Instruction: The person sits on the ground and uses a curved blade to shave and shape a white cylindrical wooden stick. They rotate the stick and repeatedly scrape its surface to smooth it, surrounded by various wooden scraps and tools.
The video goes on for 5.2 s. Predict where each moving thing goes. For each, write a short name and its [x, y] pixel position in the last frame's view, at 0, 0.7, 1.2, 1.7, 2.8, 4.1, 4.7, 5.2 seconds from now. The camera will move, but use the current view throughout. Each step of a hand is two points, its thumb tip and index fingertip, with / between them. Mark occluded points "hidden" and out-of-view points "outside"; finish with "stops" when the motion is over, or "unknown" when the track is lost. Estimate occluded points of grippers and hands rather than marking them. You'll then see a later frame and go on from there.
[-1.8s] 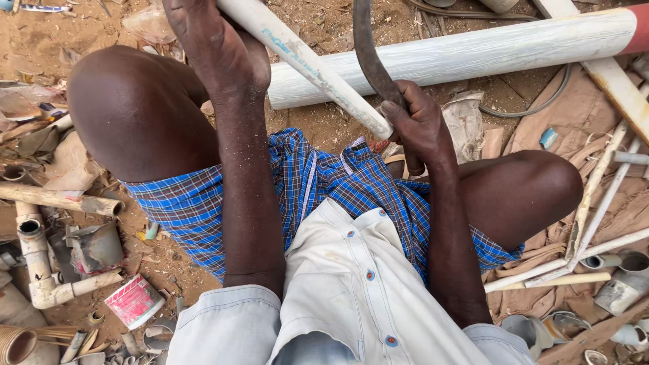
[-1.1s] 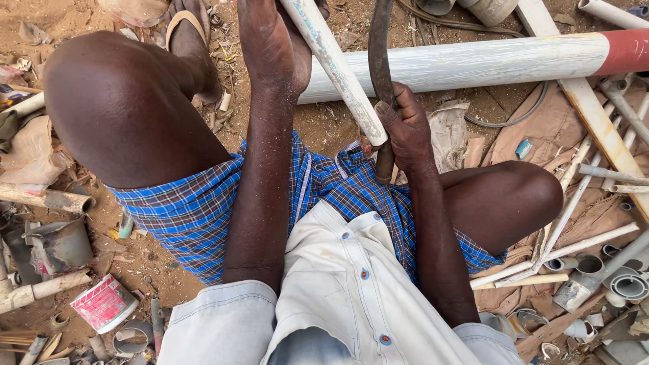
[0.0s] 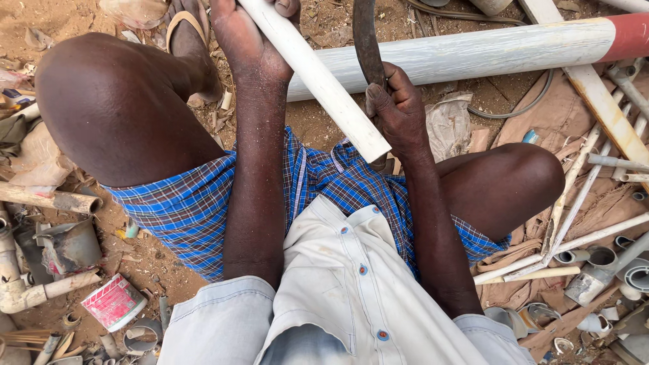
thin white pipe-like stick: [302, 59] [219, 35] [290, 16] [311, 16] [454, 72] [383, 39] [371, 35] [371, 34]
curved sickle blade with wooden handle: [369, 53] [355, 55] [362, 30] [407, 30] [571, 30] [574, 28] [443, 27] [426, 26]
left hand: outside outside outside outside [401, 102]/[410, 48] [381, 95]/[378, 72] [373, 94]/[369, 72] [379, 97]/[365, 60]
right hand: [369, 86]/[367, 65] [361, 86]/[356, 66] [366, 79]/[369, 56] [395, 73]/[398, 55] [577, 66]/[538, 42] [565, 45]/[547, 9] [423, 58]/[449, 12] [413, 53]/[413, 27]

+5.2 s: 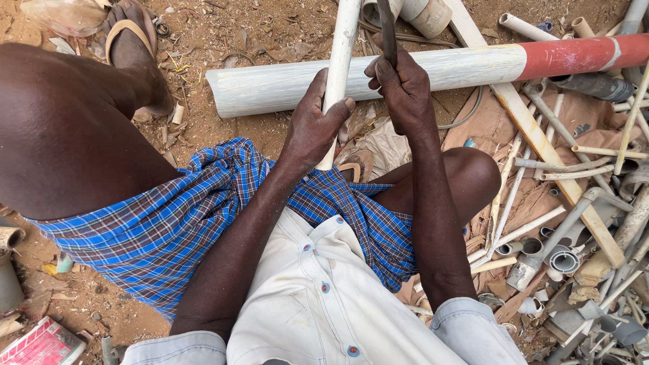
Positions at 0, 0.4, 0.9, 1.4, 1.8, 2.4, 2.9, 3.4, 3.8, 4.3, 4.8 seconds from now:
thin white pipe-like stick: [343, 43] [350, 46] [355, 47] [344, 54] [345, 52] [349, 48] [349, 50] [341, 46] [333, 49] [328, 47] [325, 52]
curved sickle blade with wooden handle: [389, 39] [383, 28] [388, 26] [362, 45] [369, 36] [369, 31] [376, 28] [360, 34] [342, 39] [349, 33] [338, 46]
left hand: [353, 101]/[336, 67] [356, 108]/[337, 67] [351, 115]/[325, 74] [346, 114]/[320, 72] [343, 115]/[321, 73] [343, 118]/[321, 77] [345, 116]/[331, 82] [344, 104]/[327, 67] [341, 104]/[330, 72] [338, 101]/[329, 74] [336, 100]/[325, 71]
right hand: [380, 62]/[377, 40] [380, 55]/[385, 25] [384, 54]/[400, 15] [372, 64]/[384, 26] [375, 54]/[389, 20] [375, 46]/[389, 8] [374, 55]/[387, 18] [364, 62]/[376, 24] [359, 63]/[367, 24] [356, 69]/[364, 34] [353, 69]/[361, 33]

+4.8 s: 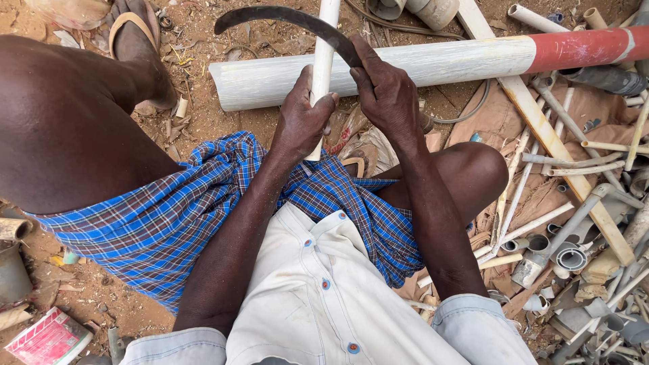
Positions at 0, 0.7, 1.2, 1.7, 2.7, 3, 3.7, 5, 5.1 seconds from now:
thin white pipe-like stick: [324, 47] [322, 44] [319, 43] [317, 40] stops
curved sickle blade with wooden handle: [339, 41] [353, 29] [346, 37] [350, 30] [349, 29] [351, 31] [353, 34] stops
left hand: [335, 95]/[325, 66] [333, 92]/[326, 67] [328, 81]/[324, 60] [322, 77]/[321, 59] [316, 72]/[320, 58] [315, 70]/[322, 60] [311, 70]/[322, 67] [317, 71]/[321, 65] [319, 75]/[319, 62]
right hand: [354, 64]/[361, 27] [360, 65]/[370, 28] [359, 63]/[368, 25] [358, 65]/[367, 29] [359, 64]/[370, 27] [359, 64]/[369, 26] [362, 67]/[372, 30] stops

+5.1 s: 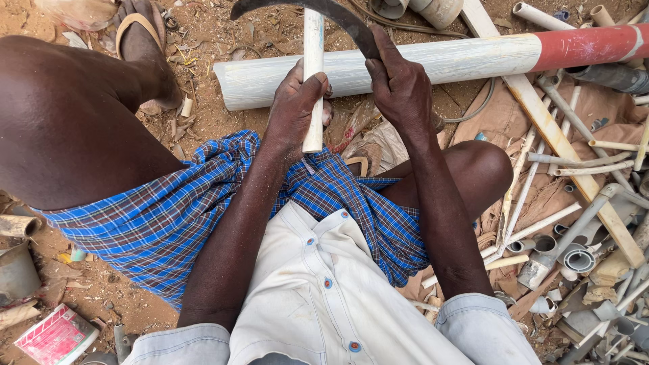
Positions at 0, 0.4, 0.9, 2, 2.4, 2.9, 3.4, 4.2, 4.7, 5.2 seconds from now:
curved sickle blade with wooden handle: [358, 31] [351, 41] [364, 27] [360, 34] [354, 44] [364, 27] [367, 28] [359, 33] [367, 25] [374, 24]
left hand: [321, 76]/[320, 63] [322, 75]/[321, 58] [319, 70]/[322, 62] [310, 68]/[312, 51] [312, 68]/[318, 59] [308, 66]/[314, 52] [310, 67]/[317, 54] [318, 72]/[326, 60] [328, 81]/[330, 61] [330, 82]/[331, 61]
right hand: [367, 65]/[376, 28] [363, 65]/[371, 27] [368, 63]/[379, 28] [368, 64]/[378, 28] [364, 65]/[373, 27] [370, 61]/[381, 23] [369, 59]/[381, 21] [362, 62]/[373, 26] [368, 52]/[381, 16] [368, 53]/[382, 18]

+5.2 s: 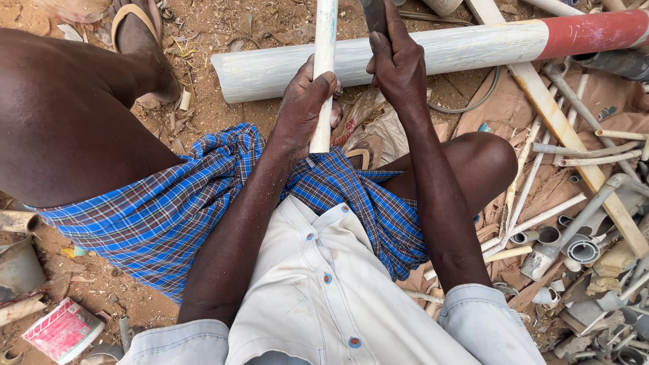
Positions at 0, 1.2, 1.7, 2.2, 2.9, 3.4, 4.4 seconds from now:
thin white pipe-like stick: [326, 34] [313, 37] [310, 36] [314, 33] [312, 42] [316, 41] [309, 36]
curved sickle blade with wooden handle: [375, 17] [359, 29] [347, 34] [360, 24] [351, 36] [360, 30] [364, 26]
left hand: [330, 77]/[332, 56] [318, 70]/[314, 47] [317, 65]/[316, 45] [317, 68]/[316, 44] [322, 74]/[318, 53] [325, 78]/[324, 58] [319, 69]/[318, 52]
right hand: [369, 47]/[384, 11] [364, 62]/[376, 26] [361, 57]/[370, 20] [362, 58]/[372, 22] stops

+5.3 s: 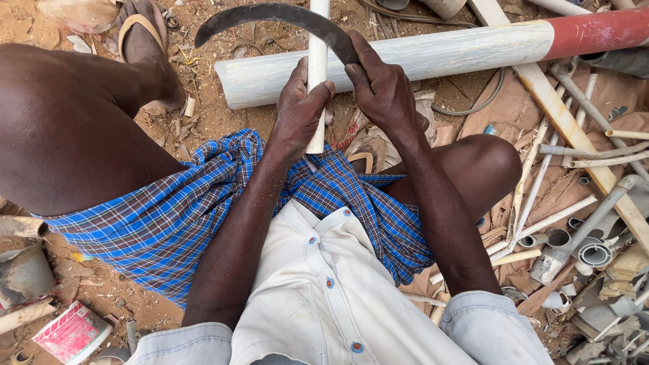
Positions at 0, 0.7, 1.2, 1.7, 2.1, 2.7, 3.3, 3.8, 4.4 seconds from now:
thin white pipe-like stick: [318, 45] [320, 46] [315, 46] [315, 41] [307, 44] [308, 39] [303, 44] [276, 31] [254, 17]
curved sickle blade with wooden handle: [337, 39] [344, 32] [337, 40] [352, 27] [339, 39] [353, 25] [340, 39] [410, 32] hidden
left hand: [331, 84]/[324, 56] [327, 85]/[322, 59] [325, 76]/[325, 55] [321, 76]/[323, 57] [317, 71]/[317, 53] [316, 72]/[313, 49] [313, 66]/[310, 44] [284, 38]/[287, 22] [265, 24]/[264, 19]
right hand: [353, 56]/[363, 18] [346, 60]/[357, 23] [350, 56]/[360, 18] [352, 59]/[362, 22] [352, 57]/[362, 19] [356, 52]/[367, 16] [354, 65]/[364, 26] [405, 31]/[398, 30] [447, 35]/[430, 53]

